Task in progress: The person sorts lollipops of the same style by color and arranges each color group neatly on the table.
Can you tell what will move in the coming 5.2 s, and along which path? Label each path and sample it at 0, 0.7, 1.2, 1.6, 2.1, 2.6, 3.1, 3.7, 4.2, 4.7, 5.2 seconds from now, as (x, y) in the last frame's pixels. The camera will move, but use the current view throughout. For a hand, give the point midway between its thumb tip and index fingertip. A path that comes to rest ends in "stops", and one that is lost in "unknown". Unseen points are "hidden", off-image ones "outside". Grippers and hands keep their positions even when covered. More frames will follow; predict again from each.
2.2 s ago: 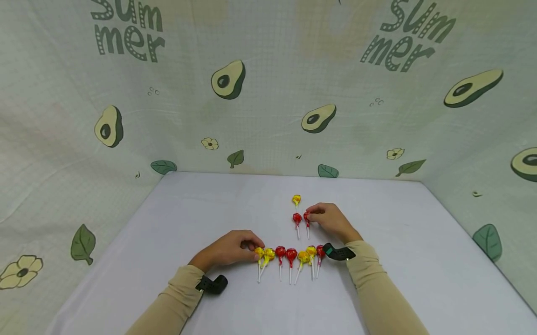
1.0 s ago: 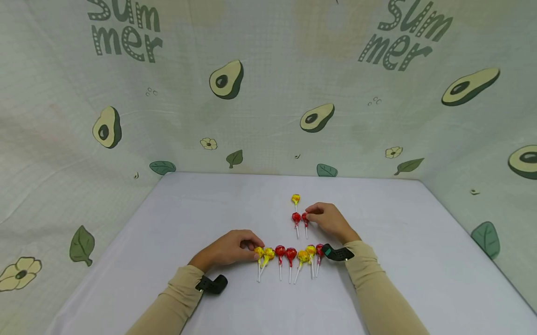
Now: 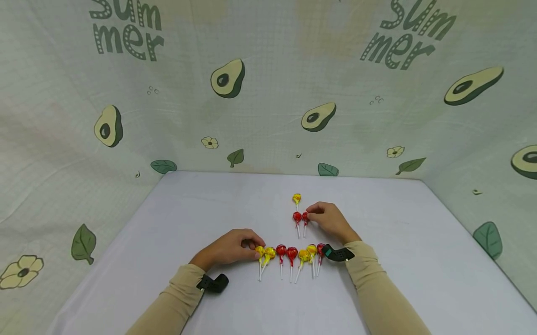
yellow lollipop: (260, 257) (260, 257) (258, 255) (256, 249) (255, 240) (255, 237) (253, 237) (260, 226) (270, 213) (275, 207) (281, 204)
left hand: (264, 256) (263, 255) (261, 253) (259, 246) (257, 237) (257, 234) (256, 233) (266, 221) (275, 209) (277, 204) (282, 201)
right hand: (309, 216) (310, 216) (314, 214) (319, 218) (326, 229) (326, 241) (323, 247) stops

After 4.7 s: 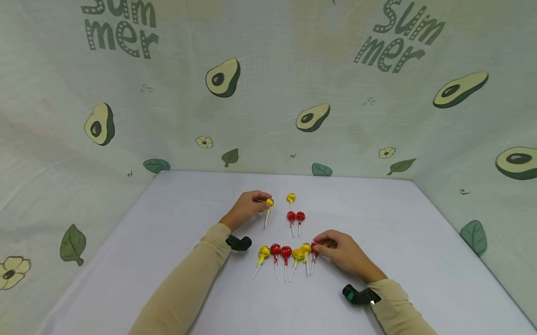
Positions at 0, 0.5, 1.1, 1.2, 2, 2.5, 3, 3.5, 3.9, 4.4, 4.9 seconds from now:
yellow lollipop: (269, 207) (276, 204) (278, 201) (279, 201) (281, 201) stops
left hand: (272, 203) (277, 200) (279, 197) (280, 197) (283, 197) (284, 197) (284, 198) (284, 198) (277, 198) (274, 214) (273, 234)

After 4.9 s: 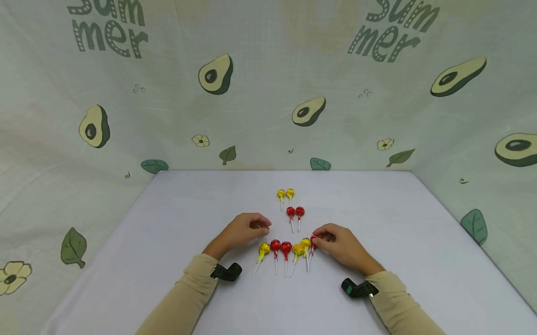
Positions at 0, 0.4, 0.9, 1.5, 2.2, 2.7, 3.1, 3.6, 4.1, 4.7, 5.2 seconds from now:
red lollipop: (313, 247) (313, 247) (314, 246) (317, 244) (316, 222) (309, 211) (307, 209) (309, 213) stops
left hand: (271, 231) (267, 241) (268, 248) (268, 251) stops
right hand: (316, 242) (316, 241) (315, 242) (318, 239) (317, 217) (311, 204) (310, 202) (311, 206) stops

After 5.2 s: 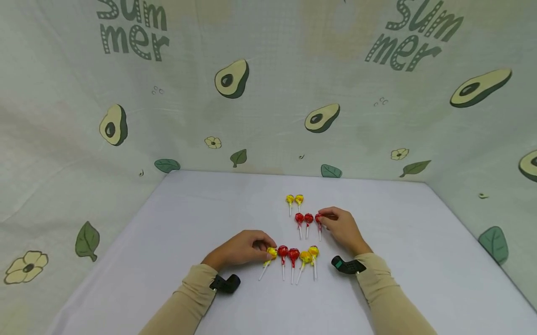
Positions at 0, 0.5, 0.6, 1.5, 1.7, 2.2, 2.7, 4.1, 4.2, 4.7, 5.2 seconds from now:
yellow lollipop: (270, 258) (270, 258) (270, 258) (271, 257) (270, 257) (269, 252) (269, 247) (267, 243) (268, 242) (268, 239) (271, 228)
left hand: (276, 257) (275, 257) (275, 257) (276, 256) (276, 256) (273, 249) (272, 244) (271, 239) (271, 238) (271, 235) (275, 224)
right hand: (322, 217) (320, 218) (321, 218) (322, 218) (323, 219) (327, 219) (329, 227) (315, 251) stops

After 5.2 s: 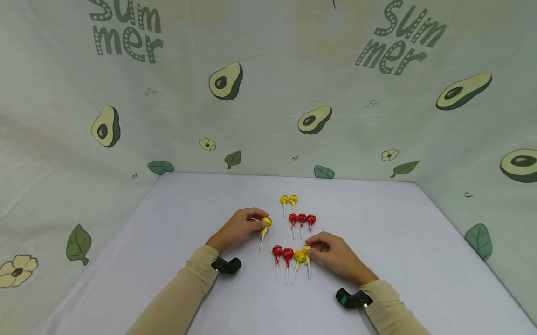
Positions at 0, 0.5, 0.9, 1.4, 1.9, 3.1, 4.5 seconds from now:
yellow lollipop: (265, 228) (268, 219) (273, 212) (270, 205) (271, 202) (276, 203) (277, 203)
left hand: (269, 224) (271, 215) (276, 208) (273, 201) stops

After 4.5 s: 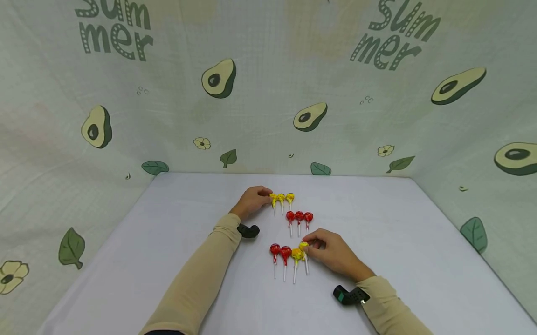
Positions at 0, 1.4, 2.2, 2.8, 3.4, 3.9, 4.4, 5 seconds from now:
left hand: (273, 198) (274, 196) (273, 196) (272, 200) (273, 203) (274, 205) (272, 210) (273, 225)

